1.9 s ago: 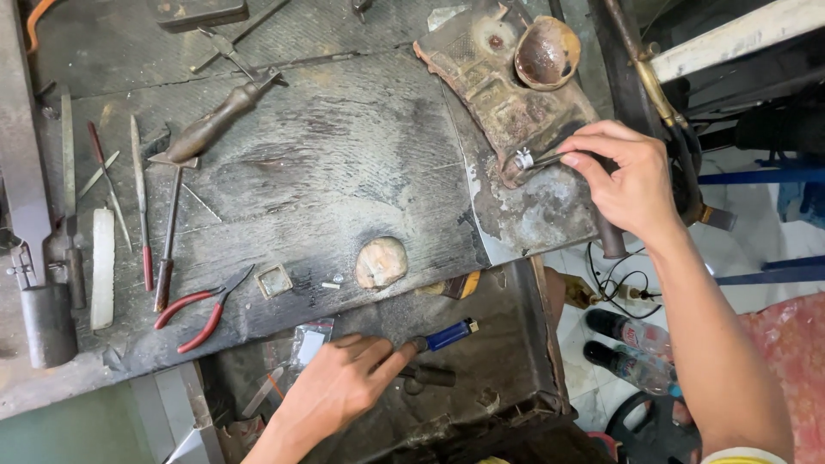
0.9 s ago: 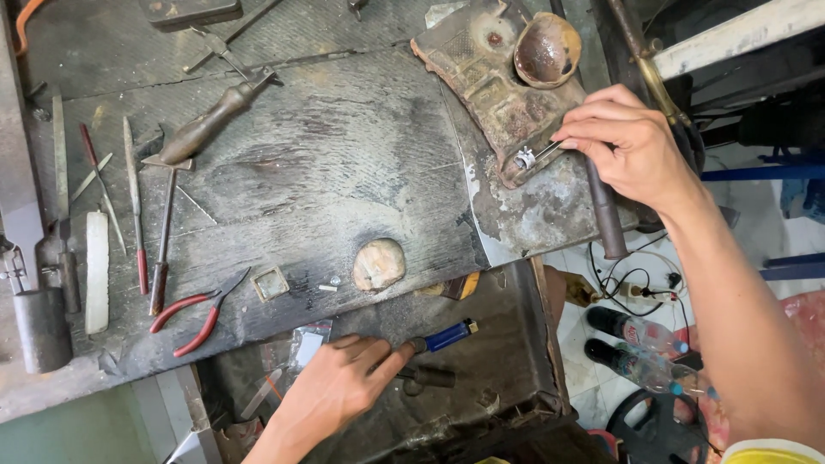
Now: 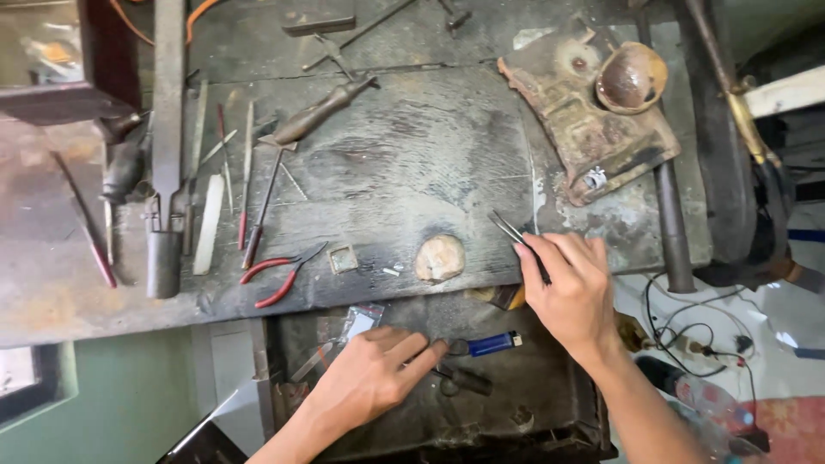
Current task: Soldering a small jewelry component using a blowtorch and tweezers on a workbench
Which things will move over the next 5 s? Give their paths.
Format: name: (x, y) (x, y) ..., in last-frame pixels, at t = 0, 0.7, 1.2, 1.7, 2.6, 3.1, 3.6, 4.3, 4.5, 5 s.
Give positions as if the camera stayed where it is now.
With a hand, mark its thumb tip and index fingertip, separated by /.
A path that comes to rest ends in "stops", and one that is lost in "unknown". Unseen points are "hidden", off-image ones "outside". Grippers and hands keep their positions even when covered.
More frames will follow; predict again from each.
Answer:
small dark scissors: (445, 374) (445, 374) (445, 374) (437, 369) (426, 378) (424, 322) (414, 312) stops
left hand: (425, 358)/(440, 346) (301, 277)/(284, 253) (308, 303)/(294, 282) (334, 313)/(316, 288) (340, 312)/(337, 311) (372, 304)/(368, 303) (375, 304)/(368, 287) (382, 304)/(368, 279) (381, 305)/(358, 281) (381, 308)/(360, 280)
right hand: (519, 246)/(525, 240) (455, 324)/(461, 316) (454, 375)/(459, 346) (449, 389)/(448, 357) (444, 402)/(431, 366) (407, 348)/(427, 316) (394, 346)/(426, 313) (395, 328)/(439, 331) (396, 334)/(437, 327) (398, 330)/(445, 327)

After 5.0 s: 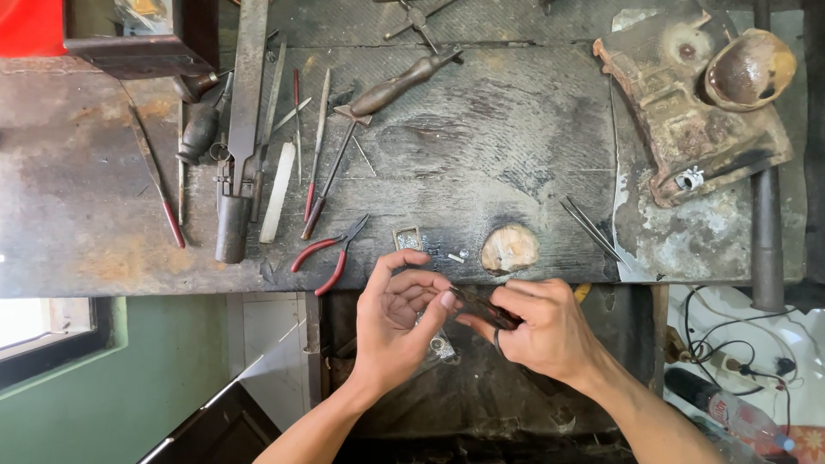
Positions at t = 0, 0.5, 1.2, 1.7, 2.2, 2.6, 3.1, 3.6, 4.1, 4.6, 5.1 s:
metal tweezers: (592, 228) (592, 228) (592, 228) (592, 228) (592, 228) (592, 228) (592, 228) (578, 233) (475, 309) (457, 302) (457, 292)
small dark scissors: (482, 309) (483, 310) (474, 315) (455, 303) (452, 347) (462, 358) stops
left hand: (448, 295)/(428, 265) (447, 296)/(427, 269) (442, 298)/(451, 290) (423, 298)/(434, 268) (368, 269)/(379, 240) (365, 264)/(372, 233) (362, 259)/(368, 233) (392, 292)/(384, 282) (411, 294)/(396, 290) (445, 342)/(417, 339) (442, 331)/(420, 324)
right hand: (459, 319)/(509, 322) (462, 321)/(509, 322) (455, 337)/(500, 333) (436, 316)/(488, 325) (463, 379)/(468, 356) (531, 355)/(528, 344) (487, 376)/(484, 364) (586, 235)/(588, 235) (474, 322)/(478, 305) (456, 311)/(461, 304) (461, 299)/(465, 295)

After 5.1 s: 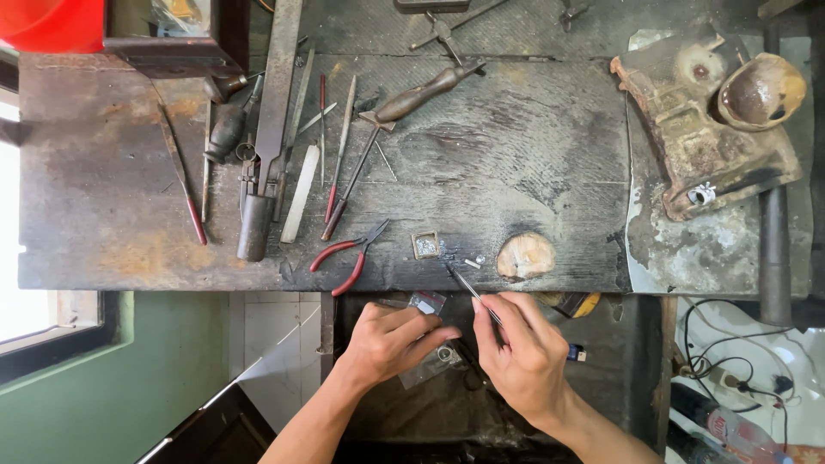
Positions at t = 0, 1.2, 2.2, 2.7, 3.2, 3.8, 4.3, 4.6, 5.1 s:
metal tweezers: (474, 295) (474, 303) (547, 312) (738, 250) (734, 244) (735, 247) (760, 255) (794, 246) (792, 237)
left hand: (457, 333)/(435, 326) (448, 316)/(425, 320) (447, 315)/(432, 306) (444, 311)/(430, 304) (442, 309)/(431, 304) (442, 309)/(429, 306) (441, 308)/(430, 306) stops
right hand: (478, 303)/(482, 299) (477, 310)/(483, 308) (530, 294)/(536, 296) (730, 244)/(731, 250) (724, 238)/(726, 244) (725, 239)/(729, 247) (745, 245)/(753, 251) (772, 236)/(784, 238) (773, 232)/(779, 232)

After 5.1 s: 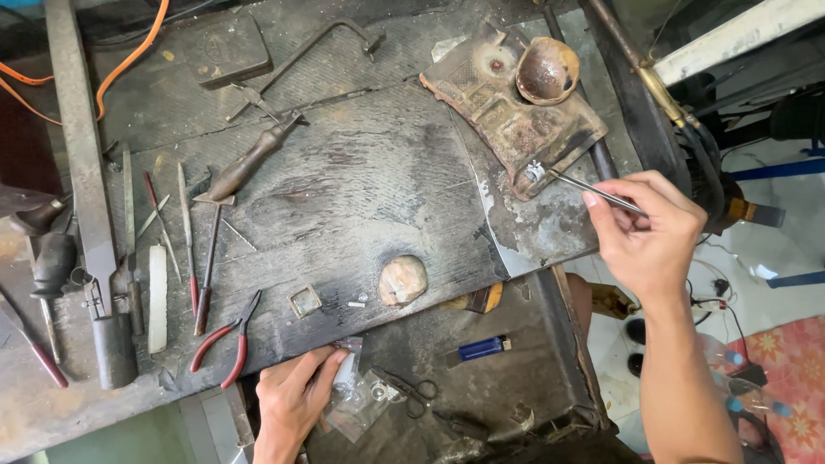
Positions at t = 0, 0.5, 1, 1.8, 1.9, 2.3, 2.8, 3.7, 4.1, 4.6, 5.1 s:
metal tweezers: (599, 193) (586, 185) (591, 189) (604, 168) (606, 168) (595, 164) (572, 164) (567, 166) (571, 165) (563, 162) (562, 166)
right hand: (592, 190)/(597, 188) (580, 181)/(583, 181) (587, 182)/(586, 186) (593, 174)/(595, 170) (594, 178)/(597, 171) (585, 177)/(582, 171) (570, 168)/(570, 157) (571, 171)/(567, 159) (576, 168)/(572, 156) stops

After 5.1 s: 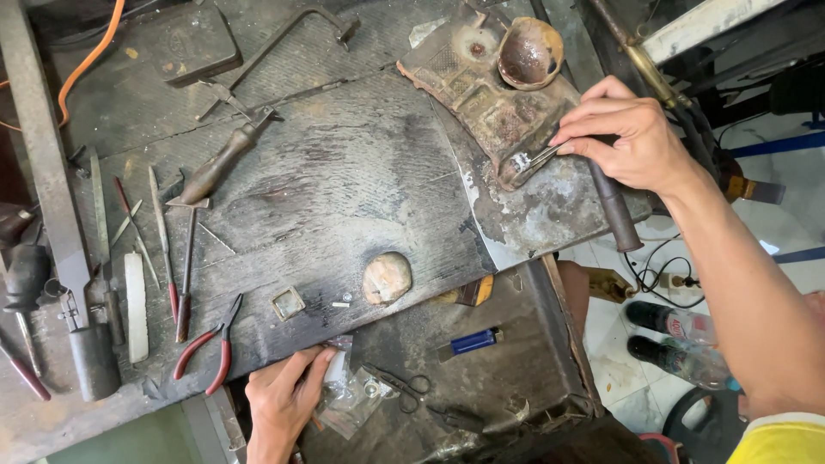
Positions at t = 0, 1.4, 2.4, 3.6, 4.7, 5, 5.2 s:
metal tweezers: (552, 151) (561, 140) (445, 249) stops
blue lighter: (476, 340) (476, 340) (476, 340) (476, 340) outside (769, 301) (694, 232)
brass blowtorch: (634, 50) (634, 50) (644, 59) (685, 233) (633, 261) (645, 278) (609, 279)
left hand: (329, 351)/(322, 357) (328, 351)/(321, 359) (346, 363)/(336, 358) (663, 320)/(662, 317) (630, 336)/(630, 288) (633, 361)/(604, 309) (619, 357)/(618, 331)
right hand: (561, 147)/(557, 139) (569, 143)/(563, 133) (655, 100)/(678, 95) (680, 401)/(678, 398) outside/(611, 452) (757, 294)/(755, 275) (687, 231)/(668, 230)

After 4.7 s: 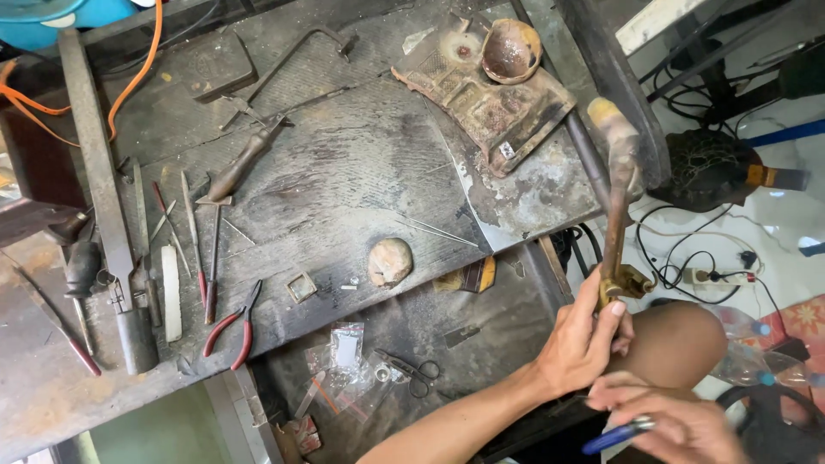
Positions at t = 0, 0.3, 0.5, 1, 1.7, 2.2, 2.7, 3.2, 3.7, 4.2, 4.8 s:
blue lighter: (616, 436) (754, 264) (672, 201) (591, 176) (601, 240) (524, 299) stops
brass blowtorch: (616, 232) (630, 249) (597, 253) (618, 254) (591, 266) (560, 261) (572, 256) (578, 253) (564, 252) stops
left hand: (618, 304)/(618, 260) (627, 332)/(595, 282) (614, 329)/(608, 300) (624, 325)/(622, 348) (614, 339)/(608, 313) (600, 331)/(599, 329) (611, 349)/(562, 305) (592, 401)/(571, 340) (473, 344)/(490, 317) (427, 339)/(462, 320) (422, 339)/(447, 321)
right hand: (632, 437)/(611, 422) (746, 261)/(745, 243) (669, 201)/(654, 204) (572, 178)/(579, 164) (591, 254)/(585, 239) (568, 298)/(553, 269) (588, 323)/(599, 306) (595, 315)/(626, 295) (588, 309)/(602, 304) (588, 313)/(597, 305) (587, 311)/(595, 302)

